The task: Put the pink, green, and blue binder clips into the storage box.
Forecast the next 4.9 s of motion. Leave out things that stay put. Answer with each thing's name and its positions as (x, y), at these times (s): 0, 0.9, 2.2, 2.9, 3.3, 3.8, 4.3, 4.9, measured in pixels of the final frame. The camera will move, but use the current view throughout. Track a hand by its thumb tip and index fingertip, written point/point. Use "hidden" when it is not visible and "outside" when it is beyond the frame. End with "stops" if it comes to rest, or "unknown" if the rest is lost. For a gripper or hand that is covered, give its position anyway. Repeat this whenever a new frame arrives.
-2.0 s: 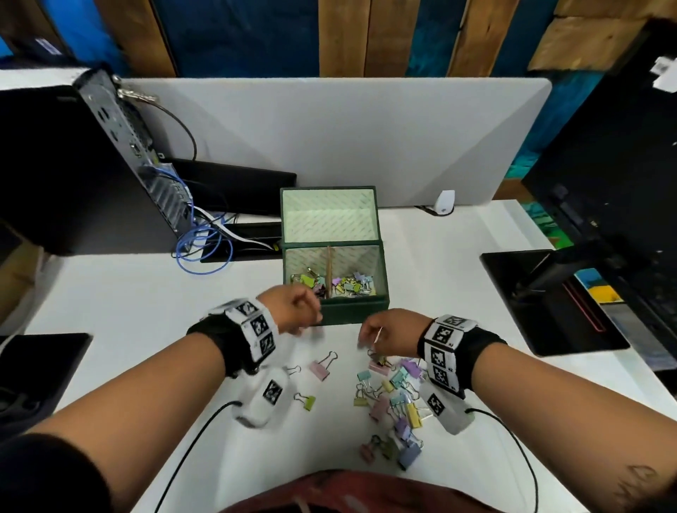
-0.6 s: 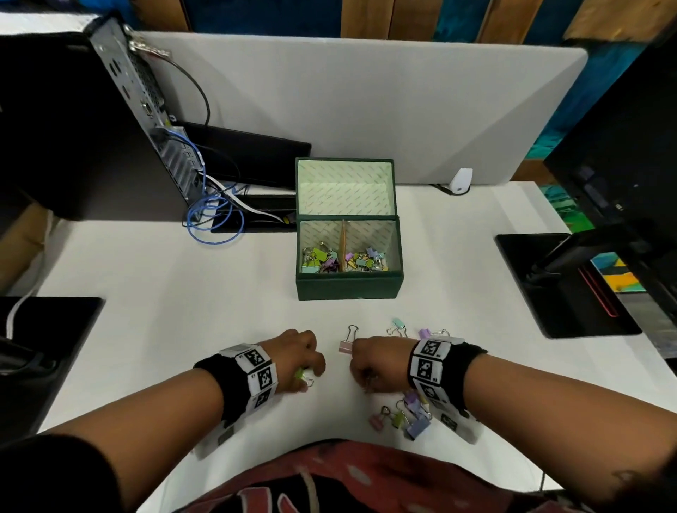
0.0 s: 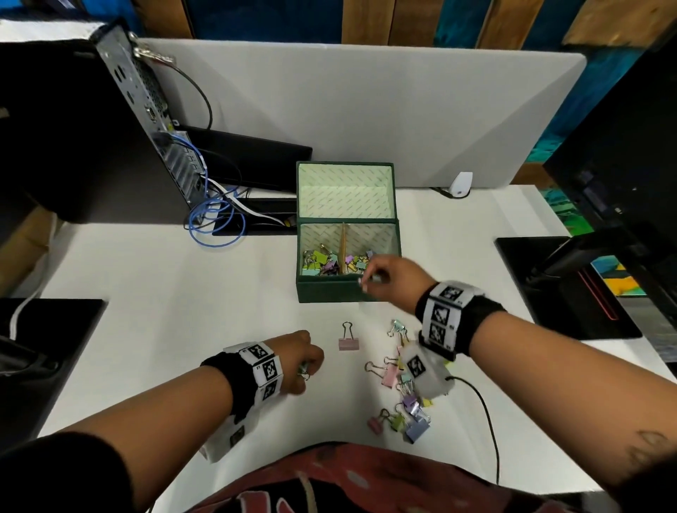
small green binder clip: (304, 371) (373, 263) hidden hidden hidden hidden hidden hidden
large pink binder clip: (348, 343) (348, 343) (323, 243) (315, 255) stops
large pink binder clip: (389, 374) (389, 374) (373, 321) hidden hidden hidden hidden hidden
large pink binder clip: (399, 344) (399, 344) (399, 344) (399, 344) (399, 344) (410, 345) (393, 344) (373, 341)
large purple binder clip: hidden hidden hidden hidden (429, 340) (432, 347) (435, 335) (391, 329)
left hand: (302, 384)/(310, 371) (371, 268)/(372, 255) (324, 250)/(326, 234) (328, 322)/(334, 319) (380, 355)/(400, 330) (408, 350)/(405, 338) (393, 348)/(384, 339) (358, 334)/(353, 324)
right hand: (363, 288)/(362, 285) (398, 359)/(388, 343) (374, 326)/(361, 318) (376, 260)/(370, 251) (439, 356)/(424, 329) (431, 362)/(427, 340) (436, 336)/(422, 328) (388, 343)/(376, 331)

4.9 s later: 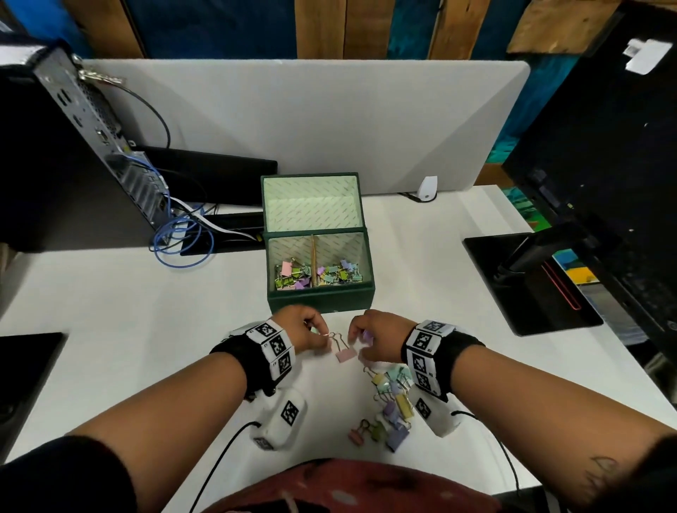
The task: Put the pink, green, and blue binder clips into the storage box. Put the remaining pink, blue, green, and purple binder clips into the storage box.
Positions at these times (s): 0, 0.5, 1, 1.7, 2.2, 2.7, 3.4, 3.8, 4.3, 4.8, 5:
large purple binder clip: (366, 337) (354, 354) (377, 306) (294, 272) hidden hidden hidden hidden hidden hidden hidden
large yellow binder clip: (404, 406) (404, 406) (404, 406) (404, 406) (404, 406) (386, 390) (362, 369) (364, 357) (326, 263) hidden hidden
large mint binder clip: (396, 373) (396, 373) (396, 373) (396, 373) hidden hidden (316, 344) (312, 345) (283, 313) (285, 264) (284, 264)
large green binder clip: (421, 371) (421, 371) (421, 371) (421, 371) (421, 371) (421, 371) (421, 371) (421, 371) (421, 371) (421, 371) (355, 359)
large blue binder clip: (396, 438) (396, 438) (396, 438) (396, 438) (396, 438) (367, 404) (324, 383) stops
left hand: (334, 346)/(327, 336) (324, 285)/(315, 281) (333, 262)/(325, 258) (278, 357)/(277, 351) (359, 444)/(405, 366) (360, 408)/(375, 366) (317, 360)/(323, 329) (311, 355)/(317, 337) (289, 323)/(288, 308) (297, 272)/(292, 251) (318, 329)/(326, 311)
right hand: (364, 351)/(351, 340) (355, 362)/(345, 357) (358, 325)/(356, 317) (338, 264)/(323, 256) (432, 418)/(411, 343) (370, 416)/(372, 348) (359, 383)/(354, 350) (368, 368)/(352, 351) (327, 265)/(315, 256) (358, 322)/(343, 321) (361, 364)/(341, 348)

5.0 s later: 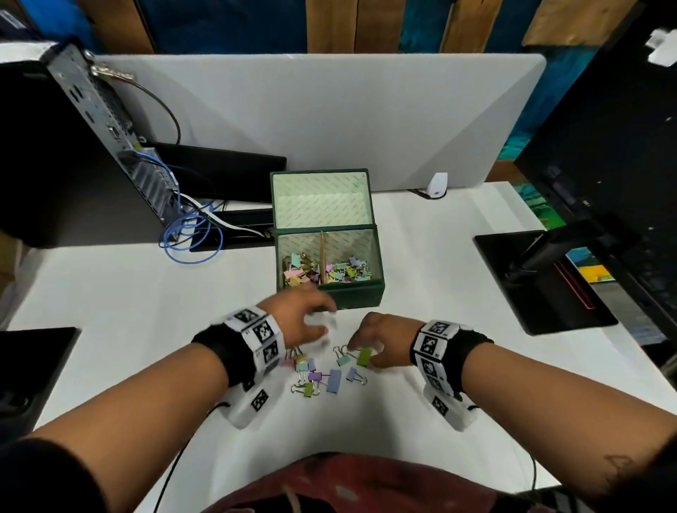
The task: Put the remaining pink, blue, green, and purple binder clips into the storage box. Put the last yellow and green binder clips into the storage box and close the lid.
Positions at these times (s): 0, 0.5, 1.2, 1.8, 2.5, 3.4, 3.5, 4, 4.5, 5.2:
large green binder clip: (365, 356) (382, 355) (344, 285) (316, 274) (287, 263) stops
large blue binder clip: (333, 381) (332, 380) (283, 295) (297, 280) (311, 263) stops
small mint binder clip: (343, 359) (343, 359) (343, 359) (343, 359) hidden (371, 334) (364, 318) (356, 264) hidden hidden
small blue binder clip: (311, 364) (311, 364) (311, 364) (311, 364) (311, 364) (292, 344) (290, 337) (325, 263) hidden hidden
small purple binder clip: (315, 377) (315, 377) (315, 377) (315, 377) (315, 377) (315, 377) (315, 377) (315, 377) (315, 377) (300, 385)
small pink binder clip: (272, 367) (272, 367) (272, 367) (272, 367) (272, 367) (272, 367) (272, 367) (272, 367) (272, 367) (262, 381)
small yellow binder clip: (300, 358) (300, 358) (300, 358) (300, 358) (300, 358) (300, 358) (300, 358) (300, 358) (300, 358) (283, 377)
left hand: (328, 327)/(336, 308) (333, 394)/(346, 367) (290, 288)/(291, 278) (290, 260)/(291, 249) (299, 402)/(319, 344) (295, 359)/(303, 349) (293, 350)/(303, 341) (328, 271)/(334, 262) (321, 280)/(327, 267) (294, 387)/(306, 368)
right hand: (371, 362)/(351, 346) (386, 359)/(377, 355) (341, 293)/(342, 281) (351, 278)/(335, 274) (357, 387)/(327, 355) (372, 342)/(364, 340) (362, 327)/(355, 323) (360, 269)/(352, 262) (375, 312)/(366, 309) (330, 383)/(310, 375)

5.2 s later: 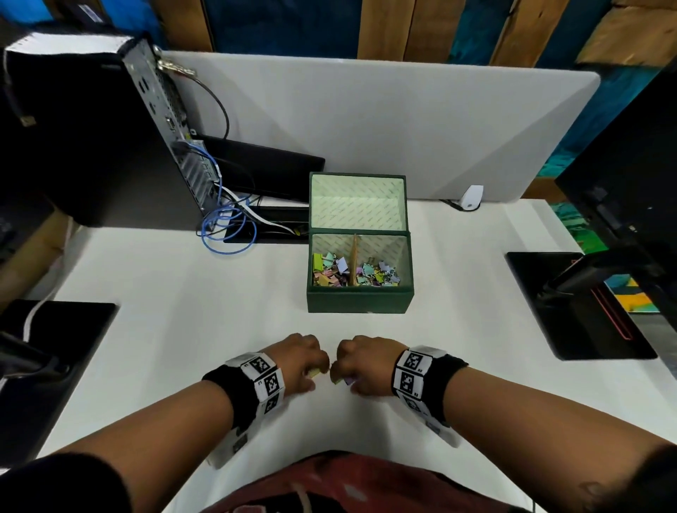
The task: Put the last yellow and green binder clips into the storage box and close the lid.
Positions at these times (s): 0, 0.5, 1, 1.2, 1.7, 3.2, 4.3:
dark green storage box: (360, 272) (360, 272) (360, 272) (360, 272) (360, 272) (360, 272) (348, 304)
small green binder clip: (338, 380) (355, 361) (370, 344) (375, 337) (400, 320) hidden hidden
left hand: (316, 385)/(328, 367) (303, 376)/(327, 360) (296, 364)/(300, 365) (297, 357)/(304, 358) (310, 334)/(314, 330) (302, 309)/(299, 271) (270, 267)/(291, 279)
right hand: (352, 384)/(332, 374) (360, 375)/(342, 374) (377, 363)/(364, 358) (382, 348)/(368, 343) (391, 330)/(380, 324) (413, 245)/(413, 241) (385, 303)/(383, 276)

